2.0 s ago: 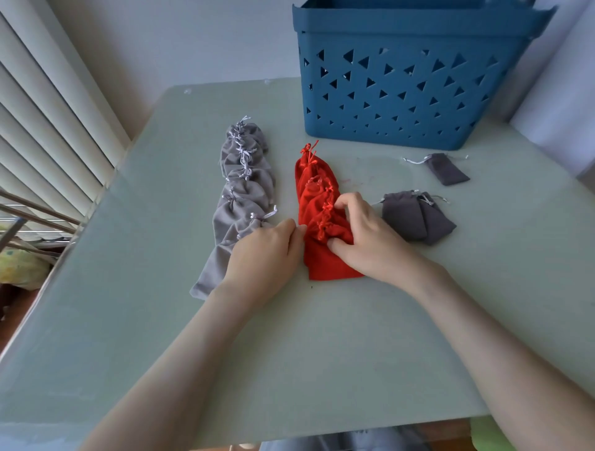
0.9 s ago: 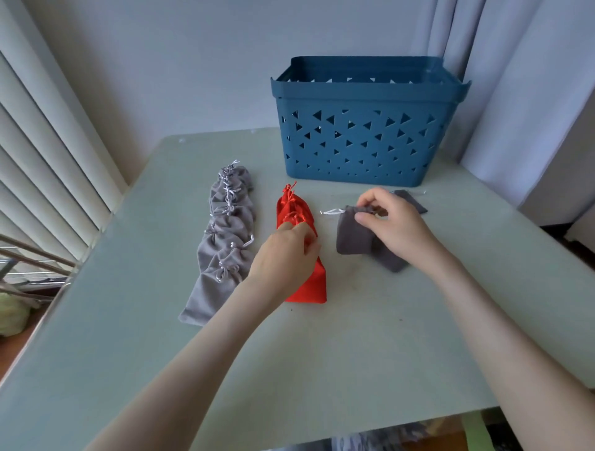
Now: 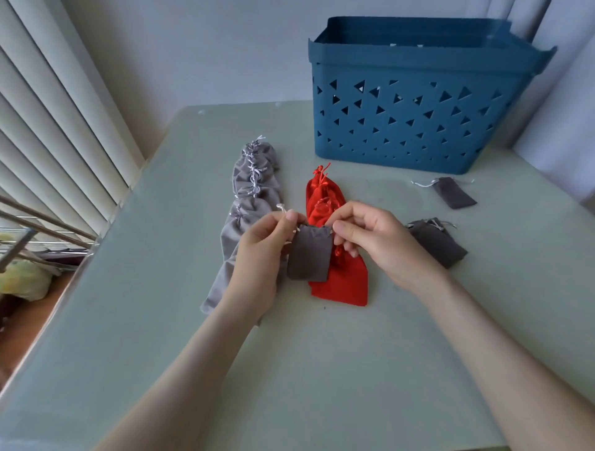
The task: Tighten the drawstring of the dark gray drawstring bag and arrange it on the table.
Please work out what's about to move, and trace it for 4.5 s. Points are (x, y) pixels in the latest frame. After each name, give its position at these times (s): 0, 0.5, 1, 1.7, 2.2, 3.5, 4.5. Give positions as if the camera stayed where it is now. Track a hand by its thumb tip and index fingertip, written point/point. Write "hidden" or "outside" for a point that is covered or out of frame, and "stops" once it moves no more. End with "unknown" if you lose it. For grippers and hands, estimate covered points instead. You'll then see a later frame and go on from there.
dark gray drawstring bag: (310, 253) (304, 263) (329, 306) (359, 320) (352, 288) (343, 279) (330, 283)
left hand: (295, 212)/(307, 224) (279, 208)/(298, 225) (324, 246)/(333, 268) (342, 266)/(334, 290) (318, 238)/(317, 267) (319, 235)/(327, 254) (314, 227)/(320, 238)
right hand: (332, 225)/(326, 227) (337, 236)/(337, 245) (340, 251)/(332, 252) (317, 250)/(316, 248) (322, 244)/(318, 236) (326, 229)/(326, 237) (318, 245)/(311, 245)

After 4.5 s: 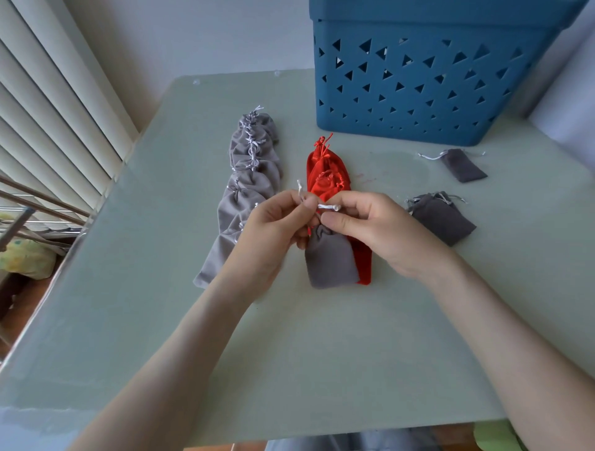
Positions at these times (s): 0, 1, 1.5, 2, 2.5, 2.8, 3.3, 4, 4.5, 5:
dark gray drawstring bag: (331, 258) (331, 254) (330, 258) (315, 228) (356, 238) (345, 270) (321, 260) (328, 250) (326, 258) (314, 234)
left hand: (315, 200)/(321, 211) (311, 211)/(307, 210) (307, 211)/(307, 211) (286, 190)/(290, 200) (306, 199)/(306, 210) (321, 209)/(320, 219) (317, 203)/(322, 197) (323, 207)/(326, 218) (339, 227)/(329, 229) (305, 196)/(313, 201)
right hand: (319, 219)/(311, 218) (322, 216)/(319, 206) (315, 214)/(312, 213) (342, 196)/(331, 191) (357, 198)/(342, 194) (336, 215)/(324, 230) (329, 227)/(330, 229) (319, 212)/(321, 200) (320, 213)/(328, 214) (332, 206)/(314, 199)

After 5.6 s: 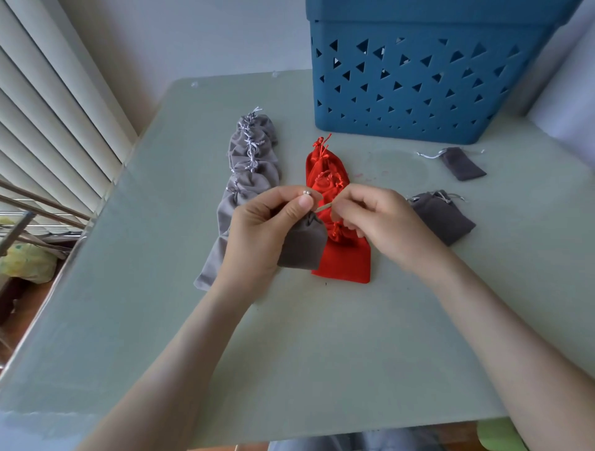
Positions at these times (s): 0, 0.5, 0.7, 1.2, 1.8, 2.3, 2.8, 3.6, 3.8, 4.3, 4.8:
dark gray drawstring bag: (302, 244) (306, 244) (308, 245) (312, 241) (313, 242) (314, 242) (312, 245) (324, 251) (320, 250) (322, 248) (331, 244)
left hand: (311, 197)/(320, 199) (310, 201)/(302, 191) (308, 202)/(315, 204) (317, 207)/(325, 200) (315, 205)/(322, 204) (313, 203)/(320, 208) (309, 197)/(316, 200) (305, 193)/(320, 197) (303, 192)/(316, 196) (318, 204)/(322, 204) (311, 208)/(309, 211)
right hand: (330, 202)/(334, 221) (322, 207)/(314, 208) (318, 211)/(314, 202) (316, 211)/(319, 207) (320, 205)/(313, 203) (320, 203)/(320, 206) (312, 207)/(312, 211) (318, 210)/(315, 212) (314, 211)/(309, 210) (319, 210)/(320, 215) (327, 206)/(318, 211)

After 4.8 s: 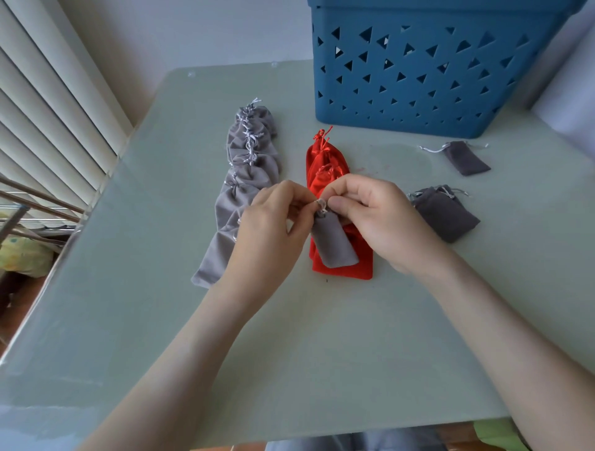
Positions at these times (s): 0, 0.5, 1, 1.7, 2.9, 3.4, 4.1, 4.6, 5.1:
dark gray drawstring bag: (333, 240) (348, 244) (328, 243) (328, 231) (397, 192) (389, 212) stops
dark gray drawstring bag: (447, 216) (447, 216) (447, 216) (447, 216) (447, 216) (447, 216) (408, 210) (355, 227) (346, 226)
dark gray drawstring bag: hidden hidden hidden hidden hidden hidden (421, 188) (383, 205) (421, 202)
left hand: (312, 203)/(311, 206) (309, 200)/(306, 206) (306, 195)/(306, 202) (301, 193)/(304, 194) (351, 259)/(347, 201) (325, 238)/(315, 195) (362, 235)/(357, 194) (346, 211)/(346, 212) (328, 199)/(338, 199)
right hand: (328, 201)/(319, 205) (321, 201)/(322, 199) (321, 200)/(319, 202) (324, 195)/(319, 198) (396, 184)/(380, 165) (407, 192)/(404, 178) (438, 164)/(411, 158) (374, 174)/(357, 168) (435, 174)/(418, 158)

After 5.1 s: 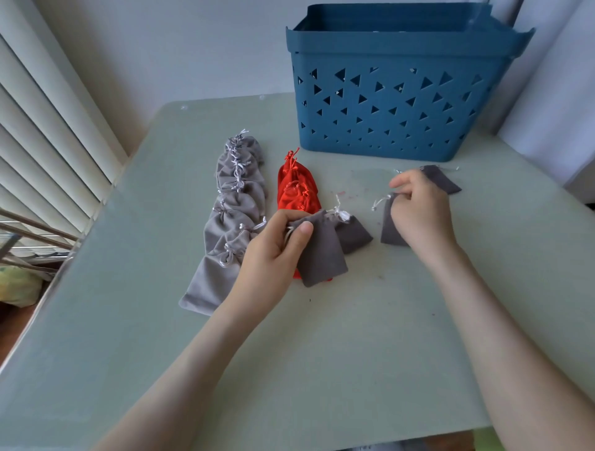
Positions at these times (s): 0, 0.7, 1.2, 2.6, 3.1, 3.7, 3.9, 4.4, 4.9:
dark gray drawstring bag: (320, 248) (322, 251) (326, 241) (320, 276) (346, 292) (319, 268) (317, 273) (332, 272) (323, 273)
left hand: (308, 223)/(316, 223) (308, 228)/(308, 223) (290, 224)/(292, 241) (309, 240)/(315, 248) (327, 244)/(334, 261) (295, 223)/(305, 235) (296, 221)/(306, 232) (307, 236)/(307, 236) (289, 236)/(290, 232)
right hand: (408, 197)/(391, 182) (323, 216)/(309, 218) (335, 201)/(323, 214) (313, 231)/(319, 226) (299, 234)/(300, 234) (299, 239)/(295, 220) (302, 241)/(296, 217) (311, 239)/(303, 219) (304, 233)/(290, 227)

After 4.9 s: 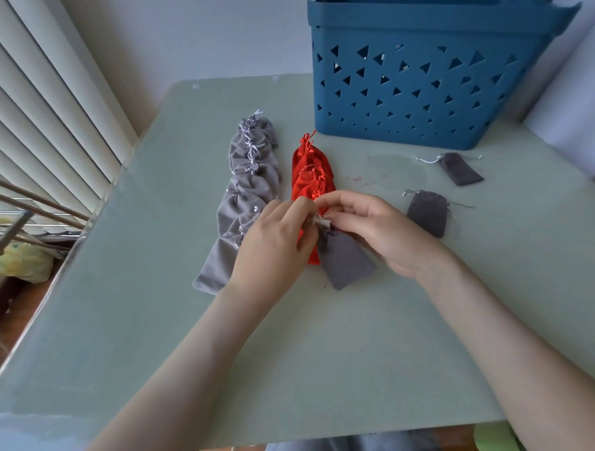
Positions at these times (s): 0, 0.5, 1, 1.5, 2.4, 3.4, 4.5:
dark gray drawstring bag: (345, 259) (343, 257) (351, 226) (326, 235) (314, 252) (337, 260) (326, 256)
left hand: (306, 220)/(307, 216) (309, 215)/(321, 210) (296, 199)/(299, 226) (317, 207)/(313, 225) (322, 209)/(317, 211) (330, 220)/(325, 227) (319, 209)/(319, 218)
right hand: (322, 218)/(308, 211) (322, 217)/(319, 222) (353, 193)/(359, 210) (330, 204)/(317, 187) (322, 223)/(322, 219) (329, 198)/(323, 213) (330, 201)/(340, 219)

